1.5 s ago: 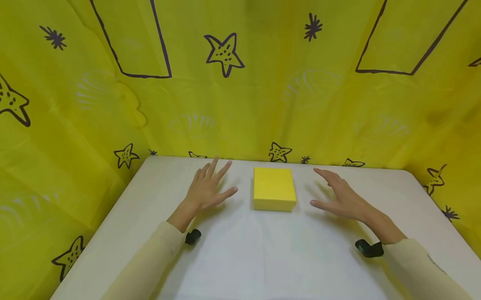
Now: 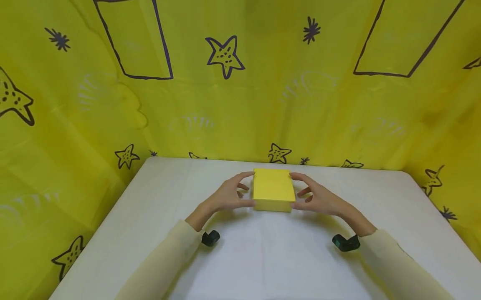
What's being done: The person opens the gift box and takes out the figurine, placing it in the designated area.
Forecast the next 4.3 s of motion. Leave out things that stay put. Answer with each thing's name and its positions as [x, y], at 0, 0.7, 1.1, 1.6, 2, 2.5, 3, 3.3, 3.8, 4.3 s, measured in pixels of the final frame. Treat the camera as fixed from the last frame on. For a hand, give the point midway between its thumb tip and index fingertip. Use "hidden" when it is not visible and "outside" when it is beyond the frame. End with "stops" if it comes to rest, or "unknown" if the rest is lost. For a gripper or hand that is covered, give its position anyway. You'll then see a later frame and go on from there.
yellow box lid: [274, 186] [274, 186] [274, 185] [275, 184] [274, 183] [276, 176] [277, 172] [277, 169] [275, 164] [273, 160]
left hand: [259, 188] [260, 190] [261, 189] [261, 188] [261, 186] [262, 179] [262, 172] [262, 168] [262, 165] [260, 156]
right hand: [294, 190] [294, 190] [294, 191] [295, 189] [295, 188] [298, 181] [299, 176] [300, 172] [299, 164] [297, 154]

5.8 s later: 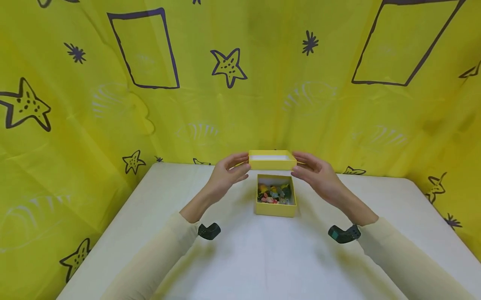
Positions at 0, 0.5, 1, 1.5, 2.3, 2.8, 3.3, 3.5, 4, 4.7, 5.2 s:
yellow box lid: [271, 160] [270, 167] [256, 169] [232, 172] [210, 181] [206, 185] [202, 188] [201, 190] [199, 194] stops
left hand: [252, 161] [251, 171] [238, 174] [215, 177] [193, 186] [188, 190] [186, 193] [184, 194] stops
right hand: [297, 162] [295, 172] [281, 173] [257, 178] [232, 186] [226, 191] [222, 194] [221, 195] [219, 200] [218, 200] [220, 197]

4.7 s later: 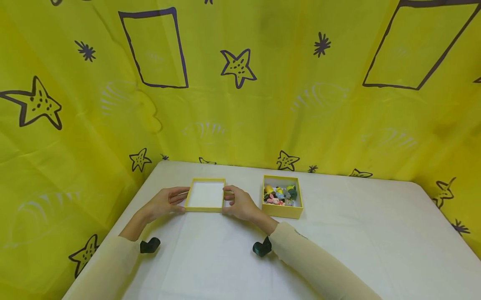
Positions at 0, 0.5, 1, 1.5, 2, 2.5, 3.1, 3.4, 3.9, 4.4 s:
left hand: [190, 200] [190, 196] [196, 187] [202, 185] [214, 183] [230, 184] [252, 189] [260, 191] [268, 193] [270, 194]
right hand: [224, 200] [227, 197] [230, 190] [237, 185] [251, 182] [268, 181] [282, 184] [283, 187] [284, 191] [284, 196]

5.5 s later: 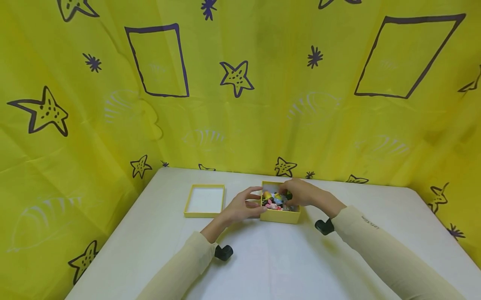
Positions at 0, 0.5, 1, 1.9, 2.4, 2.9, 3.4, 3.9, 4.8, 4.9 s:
small gray figurine: [279, 196] [279, 196] [284, 190] [298, 183] [310, 186] [323, 191] [327, 196] stops
right hand: [286, 203] [286, 200] [287, 190] [301, 185] [313, 189] [326, 194] [329, 197] stops

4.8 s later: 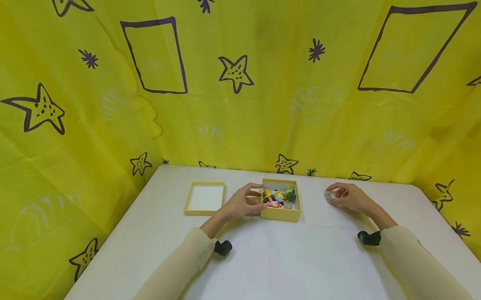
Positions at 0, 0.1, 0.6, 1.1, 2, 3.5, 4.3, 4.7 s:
right hand: [331, 197] [331, 197] [331, 198] [332, 196] [325, 181] [283, 188] [279, 198] [279, 200]

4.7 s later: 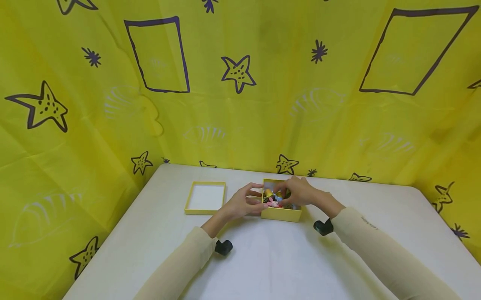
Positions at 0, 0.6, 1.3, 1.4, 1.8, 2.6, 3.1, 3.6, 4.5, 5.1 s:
small light blue figurine: [279, 199] [279, 199] [279, 198] [279, 198] [281, 193] [285, 188] [297, 185] [310, 184] [331, 186] [339, 190]
right hand: [280, 201] [281, 203] [281, 201] [282, 201] [283, 194] [290, 189] [300, 187] [313, 187] [333, 189] [341, 192]

